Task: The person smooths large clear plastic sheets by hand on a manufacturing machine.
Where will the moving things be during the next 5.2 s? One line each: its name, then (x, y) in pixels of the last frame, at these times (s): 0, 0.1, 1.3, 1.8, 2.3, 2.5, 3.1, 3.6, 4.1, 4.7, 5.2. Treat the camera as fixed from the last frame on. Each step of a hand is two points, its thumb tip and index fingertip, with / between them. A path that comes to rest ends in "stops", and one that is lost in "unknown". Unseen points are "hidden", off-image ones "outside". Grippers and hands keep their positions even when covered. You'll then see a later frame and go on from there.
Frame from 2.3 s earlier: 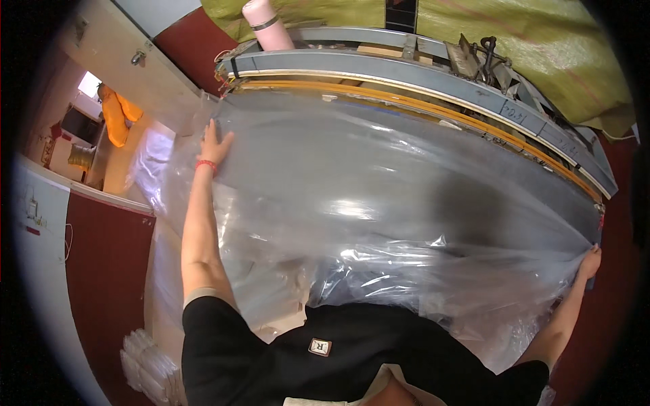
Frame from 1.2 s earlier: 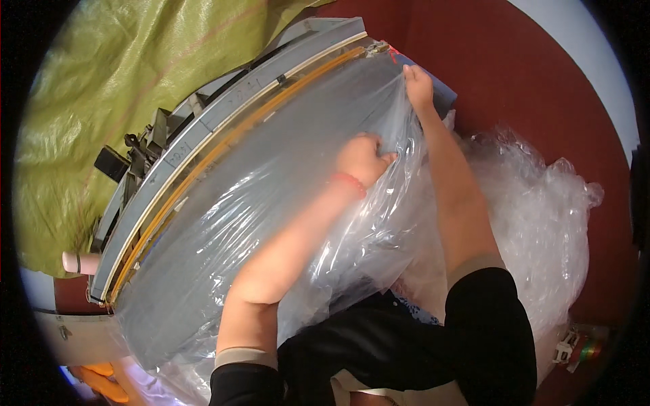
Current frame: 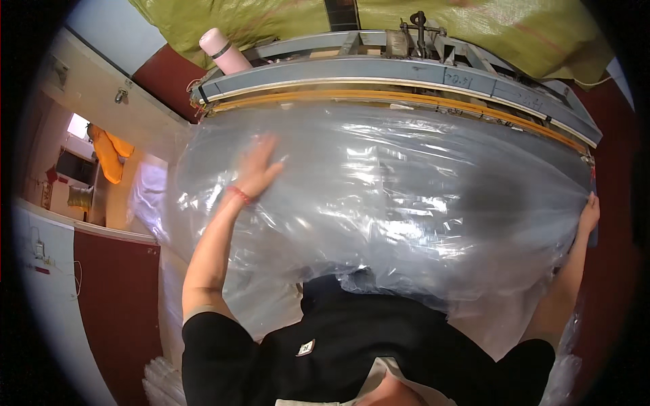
large clear plastic sheet: (376, 203) (375, 201) (393, 201) (419, 186) (415, 188) (393, 194) (361, 203) (392, 221) (382, 233) (378, 230) (400, 228)
left hand: (278, 167)/(276, 141) (265, 162)/(262, 138) (285, 109)/(282, 111) (258, 98)/(259, 105) (246, 103)/(250, 103) (257, 108)/(255, 107) (242, 157)/(230, 146) (310, 202)/(309, 172) (249, 186)/(251, 171) (256, 169)/(259, 169) (303, 125)/(298, 122)
right hand: (592, 192)/(591, 195) (592, 193)/(592, 196) (611, 205)/(608, 202) (572, 140)/(571, 145) (579, 150)/(579, 151) (543, 99)/(547, 96) (503, 180)/(509, 180) (575, 264)/(574, 270) (585, 205)/(584, 208) (579, 198)/(580, 203) (583, 270)/(582, 270)

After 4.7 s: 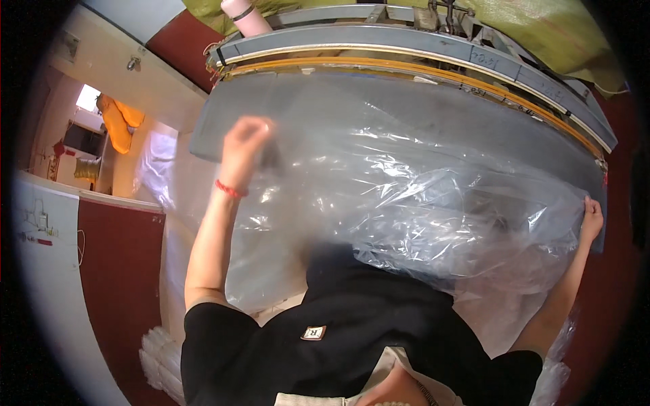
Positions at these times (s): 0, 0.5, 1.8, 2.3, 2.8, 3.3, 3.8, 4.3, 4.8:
large clear plastic sheet: (391, 203) (413, 203) (420, 165) (414, 179) (414, 204) (423, 208) (358, 166) (367, 167) (346, 164)
left hand: (269, 130)/(271, 131) (319, 91)/(314, 88) (246, 71)/(249, 72) (269, 84)/(275, 86) (364, 123)/(347, 122) (290, 237)/(294, 239) (194, 111)/(178, 104) (221, 106)/(210, 103) (220, 200)/(219, 196)
right hand: (589, 199)/(589, 203) (586, 272)/(585, 272) (583, 135)/(581, 136) (579, 214)/(579, 217) (520, 147)/(524, 136) (510, 67)/(503, 67) (605, 197)/(604, 198) (601, 201)/(605, 208) (607, 180)/(612, 181)

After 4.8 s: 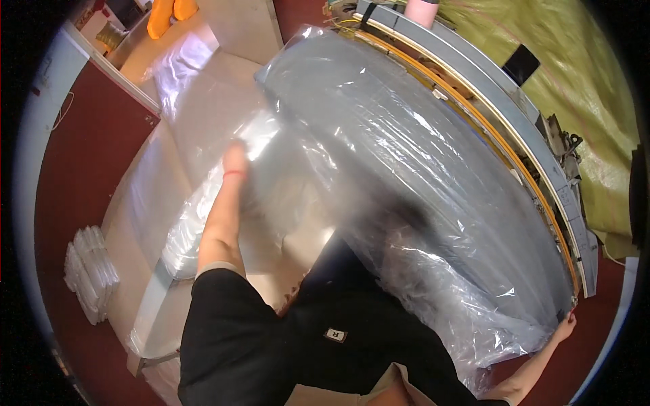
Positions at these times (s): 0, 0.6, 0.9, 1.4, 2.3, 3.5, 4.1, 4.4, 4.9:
large clear plastic sheet: (406, 193) (391, 206) (382, 200) (308, 240) (430, 189) (503, 301) (498, 297) (499, 296) (493, 280)
left hand: (244, 144)/(243, 140) (236, 107)/(236, 98) (217, 162)/(212, 158) (235, 121)/(240, 61) (192, 245)/(200, 220) (541, 258)/(551, 242) (508, 246)/(505, 244) (500, 237)/(498, 236) (434, 198)/(434, 195)
right hand: (570, 313)/(572, 315) (469, 169)/(472, 162) (447, 192)/(451, 183) (363, 306)/(348, 282) (571, 229)/(574, 218) (550, 263)/(541, 259) (547, 291)/(548, 289) (551, 320)/(552, 323) (553, 314)/(553, 318)

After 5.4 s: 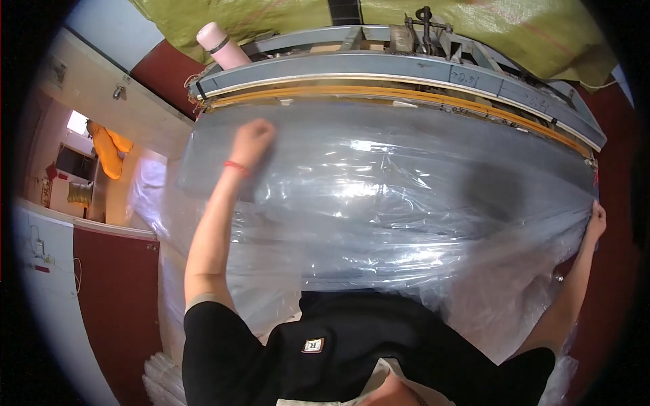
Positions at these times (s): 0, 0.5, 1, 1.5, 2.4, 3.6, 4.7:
large clear plastic sheet: (381, 208) (392, 205) (411, 185) (424, 170) (344, 194) (379, 207) (405, 190)
left hand: (272, 133)/(270, 134) (279, 123)/(274, 121) (225, 103)/(230, 107) (226, 97)/(231, 99) (197, 135)/(190, 139) (254, 118)/(249, 115) (227, 101)/(228, 102)
right hand: (596, 203)/(596, 204) (614, 223)/(613, 221) (574, 142)/(575, 145) (581, 151)/(581, 154) (445, 145)/(451, 147) (580, 202)/(580, 204) (573, 143)/(574, 145)

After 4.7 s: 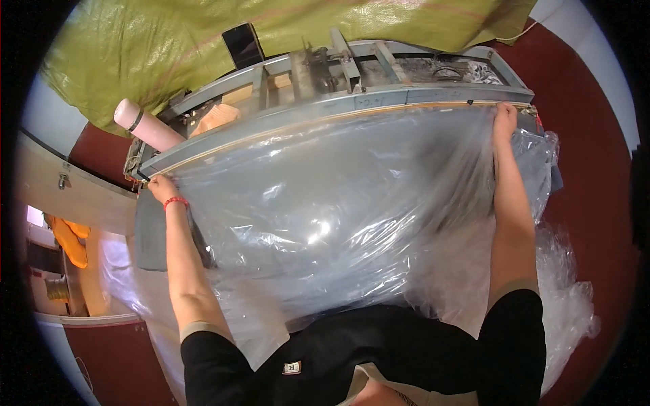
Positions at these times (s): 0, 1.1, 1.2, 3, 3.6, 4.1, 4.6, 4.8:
large clear plastic sheet: (345, 213) (327, 255) (327, 250) (330, 306) (370, 219) (404, 221) (403, 209) (403, 266)
left hand: (159, 175)/(160, 175) (129, 274)/(125, 266) (120, 270)/(113, 260) (107, 281)/(107, 272) (157, 204)/(150, 199) (335, 161)/(339, 155) (482, 304)/(488, 294) (319, 311)/(362, 278)
right hand: (502, 103)/(504, 104) (438, 98)/(439, 100) (421, 103)/(423, 104) (579, 187)/(581, 189) (548, 152)/(553, 157) (546, 148)/(545, 152) (541, 146)/(540, 150) (543, 145)/(543, 147)

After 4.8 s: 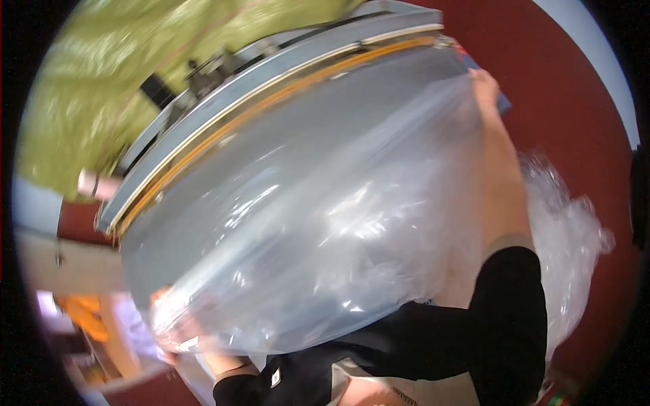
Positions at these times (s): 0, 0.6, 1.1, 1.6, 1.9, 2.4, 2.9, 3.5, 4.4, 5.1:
large clear plastic sheet: (335, 233) (259, 272) (291, 242) (289, 238) (290, 238) (296, 201) (294, 183) (274, 211) (297, 237) (303, 210)
left hand: (220, 277)/(248, 244) (98, 303)/(95, 299) (184, 267)/(168, 251) (176, 229)/(174, 232) (177, 232)/(173, 230) (140, 220)/(142, 223) (139, 208)/(142, 212) (131, 223)/(131, 223) (198, 310)/(200, 306) (148, 242)/(140, 239)
right hand: (483, 75)/(486, 77) (481, 72)/(483, 75) (487, 74)/(490, 76) (527, 75)/(523, 73) (535, 83)/(534, 81) (447, 47)/(449, 49) (445, 43)/(447, 45) (342, 24)/(349, 19) (428, 78)/(437, 80) (496, 85)/(504, 90)

